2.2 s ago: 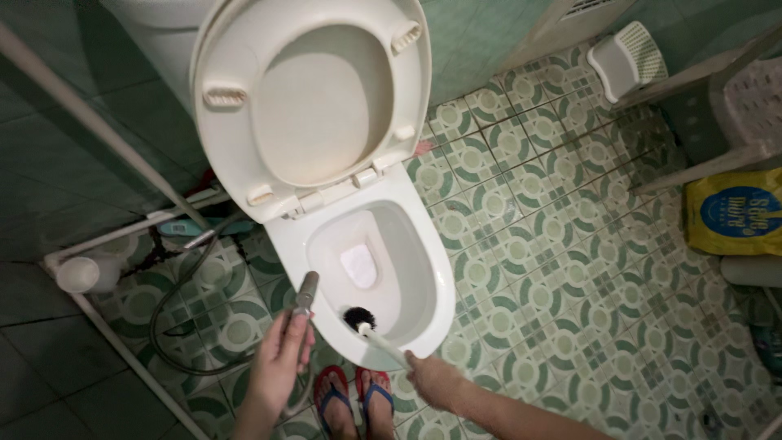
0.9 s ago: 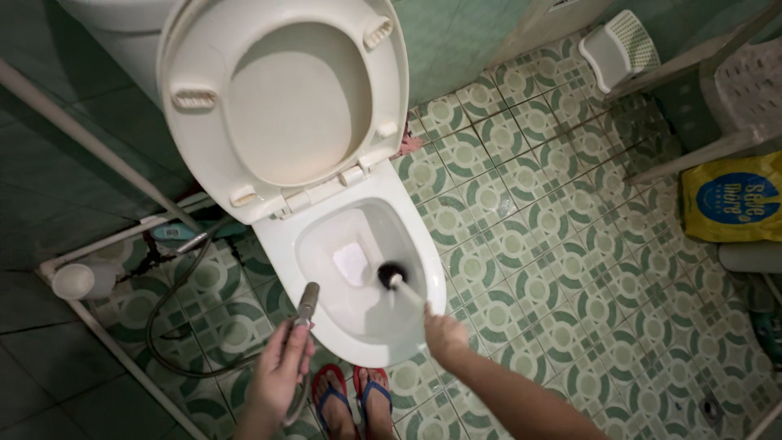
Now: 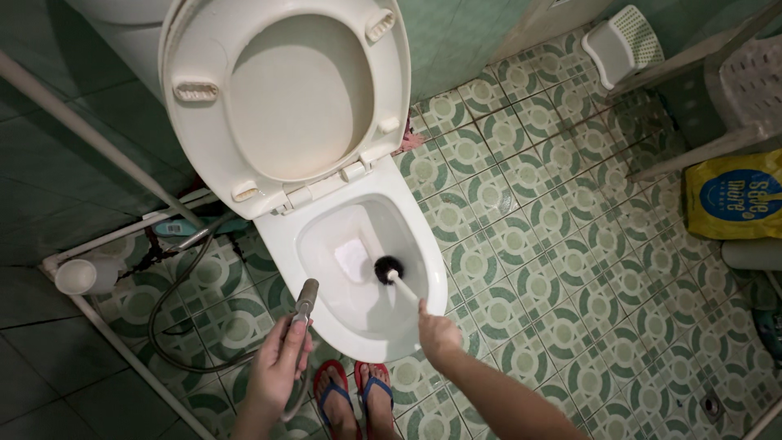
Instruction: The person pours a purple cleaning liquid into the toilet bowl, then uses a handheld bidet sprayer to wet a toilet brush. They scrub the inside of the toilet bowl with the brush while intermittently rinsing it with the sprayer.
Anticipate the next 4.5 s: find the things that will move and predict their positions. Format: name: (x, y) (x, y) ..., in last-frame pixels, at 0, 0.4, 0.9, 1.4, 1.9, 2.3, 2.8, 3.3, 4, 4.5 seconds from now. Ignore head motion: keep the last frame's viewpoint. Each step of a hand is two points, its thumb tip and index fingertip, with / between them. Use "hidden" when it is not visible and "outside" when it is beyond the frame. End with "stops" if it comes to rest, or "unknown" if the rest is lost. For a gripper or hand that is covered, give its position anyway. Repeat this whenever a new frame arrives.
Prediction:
white toilet brush with black bristles: (402, 287) (366, 317) (332, 279) (370, 314) (368, 317) (366, 305) (332, 262) (392, 223) (415, 271) (373, 330)
metal handheld bidet sprayer: (303, 309) (301, 308) (299, 308) (289, 304) (291, 304) (288, 308) (291, 306) (284, 313) (284, 319) (296, 317)
left hand: (296, 323)/(311, 327) (294, 325)/(310, 325) (289, 321)/(305, 323) (281, 321)/(297, 321) (287, 320)/(303, 322) (286, 322)/(302, 323) (285, 323)/(301, 323) (279, 327)/(296, 328) (280, 335)/(296, 334) (290, 331)/(305, 330)
right hand: (418, 341)/(402, 329) (396, 343)/(403, 342) (366, 316)/(364, 295) (404, 322)/(387, 312) (409, 329)/(390, 317) (417, 314)/(394, 301) (379, 296)/(370, 268) (426, 264)/(414, 243) (444, 303)/(439, 287) (421, 335)/(422, 326)

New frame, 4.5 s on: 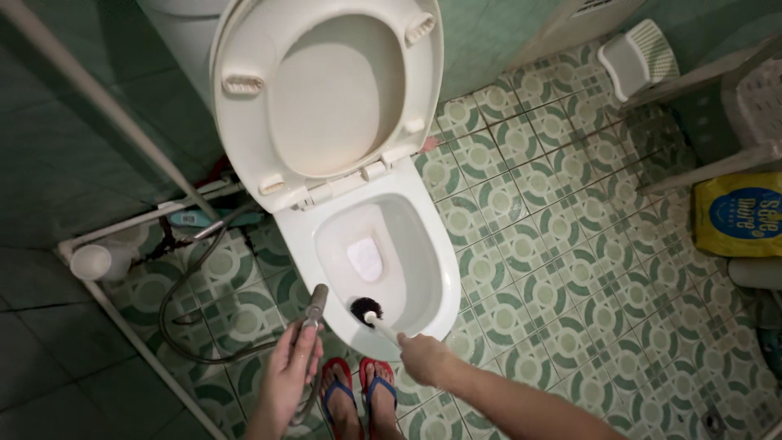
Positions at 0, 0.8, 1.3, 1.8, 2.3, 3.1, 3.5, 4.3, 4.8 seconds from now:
white toilet brush with black bristles: (381, 328) (407, 296) (393, 243) (398, 238) (359, 258) (362, 265) (380, 252) (376, 246) (362, 266)
metal handheld bidet sprayer: (314, 313) (319, 314) (318, 310) (318, 309) (318, 299) (325, 296) (335, 293) (327, 302) (324, 308)
left hand: (308, 327)/(322, 326) (314, 328)/(327, 329) (315, 324)/(328, 325) (312, 323)/(326, 323) (314, 314)/(328, 316) (320, 310)/(331, 312) (331, 306)/(342, 311) (322, 315)/(334, 320) (320, 322)/(332, 322)
right hand: (429, 334)/(430, 326) (421, 328)/(421, 311) (431, 263)/(419, 253) (436, 267)/(423, 251) (373, 300)/(369, 287) (375, 274)/(376, 276) (378, 278)/(380, 271) (381, 260)/(376, 271) (384, 296)/(385, 281)

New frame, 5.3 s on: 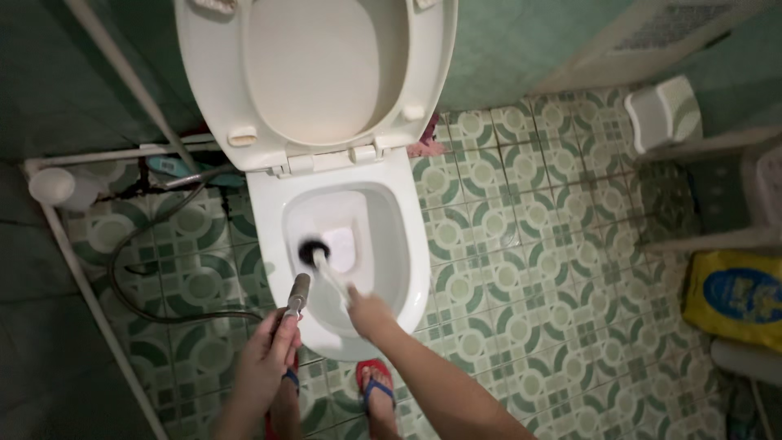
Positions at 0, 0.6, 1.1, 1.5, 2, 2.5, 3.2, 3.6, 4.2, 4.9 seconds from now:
white toilet brush with black bristles: (330, 274) (355, 290) (351, 276) (347, 259) (340, 256) (338, 245) (353, 247) (349, 259) (360, 246) (359, 299)
metal handheld bidet sprayer: (295, 303) (303, 308) (298, 309) (298, 299) (297, 294) (305, 292) (304, 293) (307, 286) (308, 289) (309, 295)
left hand: (293, 322)/(305, 326) (299, 329)/(309, 330) (295, 326)/(304, 326) (294, 317)/(304, 316) (293, 311)/(304, 310) (299, 307)/(310, 306) (301, 308)/(312, 308) (302, 302)/(313, 301) (305, 304)/(316, 310) (305, 308)/(313, 315)
right hand: (354, 308)/(355, 290) (379, 316)/(377, 297) (370, 305)/(371, 287) (347, 267)/(351, 273) (346, 270)/(345, 277) (344, 263)/(342, 267) (362, 253)/(364, 263) (353, 263)/(355, 272) (373, 256)/(378, 266) (388, 321)/(383, 302)

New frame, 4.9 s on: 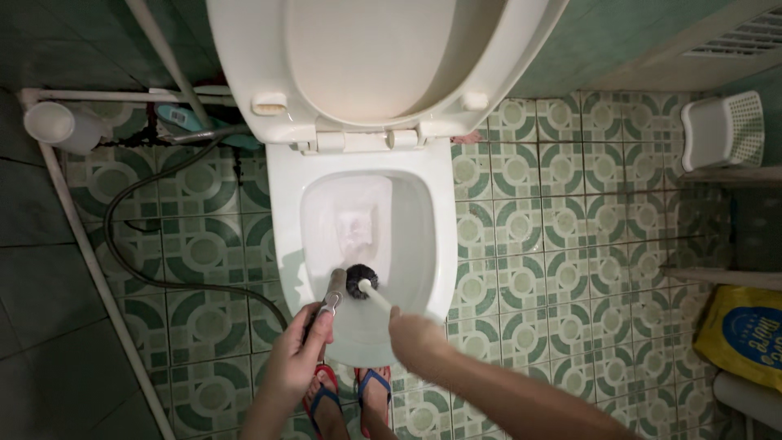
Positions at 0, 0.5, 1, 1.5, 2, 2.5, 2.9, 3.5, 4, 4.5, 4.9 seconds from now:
white toilet brush with black bristles: (376, 296) (403, 249) (407, 235) (389, 229) (381, 222) (358, 237) (362, 234) (360, 239) (355, 247) (366, 243) (356, 254)
metal handheld bidet sprayer: (331, 298) (326, 299) (321, 305) (317, 305) (312, 304) (310, 304) (309, 300) (315, 303) (322, 302) stops
left hand: (326, 313)/(333, 320) (323, 316)/(331, 319) (316, 323)/(327, 321) (307, 325)/(318, 320) (302, 323)/(312, 322) (303, 321)/(313, 319) (302, 318)/(314, 315) (307, 321)/(317, 320) (316, 320)/(326, 320) stops
right hand: (406, 324)/(401, 301) (439, 314)/(427, 280) (444, 283)/(429, 258) (425, 256)/(409, 235) (418, 249)/(403, 231) (377, 283)/(362, 258) (389, 251)/(384, 244) (374, 264)/(377, 262) (353, 258)/(356, 264) (369, 258)/(371, 265) (362, 250)/(368, 255)

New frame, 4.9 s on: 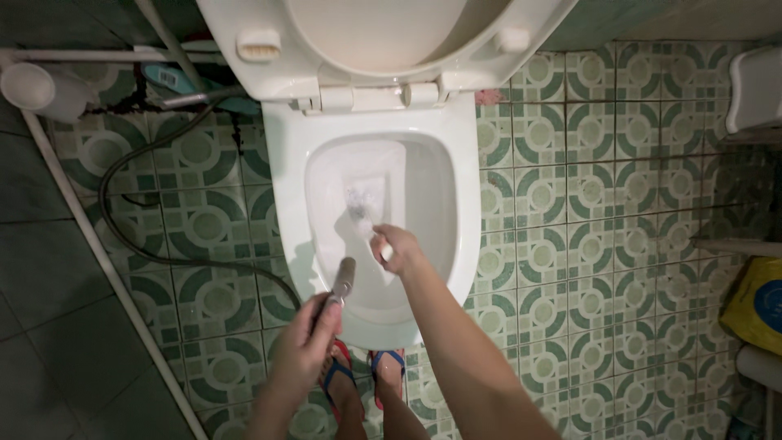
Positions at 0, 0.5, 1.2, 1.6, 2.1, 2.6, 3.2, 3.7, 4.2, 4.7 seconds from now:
white toilet brush with black bristles: (369, 229) (370, 224) (366, 219) (380, 207) (372, 217) (372, 223) (371, 216) (378, 230) (383, 232) (379, 216)
metal handheld bidet sprayer: (341, 287) (337, 281) (333, 279) (333, 288) (336, 291) (335, 290) (335, 287) (331, 287) (336, 270) (329, 262)
left hand: (334, 306)/(341, 308) (330, 302)/(341, 300) (327, 301)/(336, 303) (327, 307)/(337, 306) (329, 310)/(336, 307) (328, 310)/(337, 308) (328, 310)/(337, 306) (330, 304)/(341, 300) (330, 290)/(342, 290) (324, 283)/(337, 283)
right hand: (375, 225)/(381, 231) (371, 224)/(377, 231) (372, 224)/(373, 230) (390, 234)/(389, 238) (373, 237)/(373, 244) (371, 234)/(372, 243) (384, 252)/(380, 251) (415, 261)/(411, 253) (418, 262)/(413, 254) (398, 237)/(396, 218)

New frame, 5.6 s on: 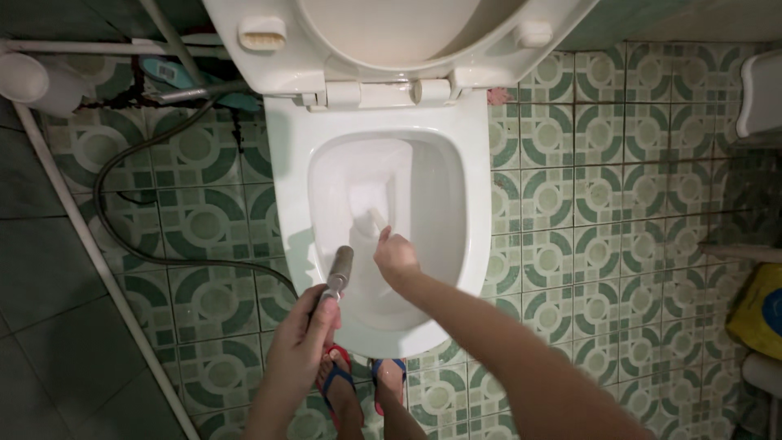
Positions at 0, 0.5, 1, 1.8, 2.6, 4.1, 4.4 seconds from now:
metal handheld bidet sprayer: (336, 280) (338, 276) (341, 279) (345, 274) (351, 264) (322, 283) (329, 283)
left hand: (333, 304)/(345, 301) (330, 300)/(343, 299) (332, 301)/(344, 300) (337, 290)/(349, 293) (344, 282)/(357, 284) (318, 308)/(331, 303) (325, 302)/(336, 302)
right hand: (397, 251)/(394, 230) (393, 249)/(398, 233) (395, 247)/(399, 232) (391, 253)/(394, 241) (393, 251)/(394, 240) (404, 278)/(407, 257) (379, 246)/(379, 248)

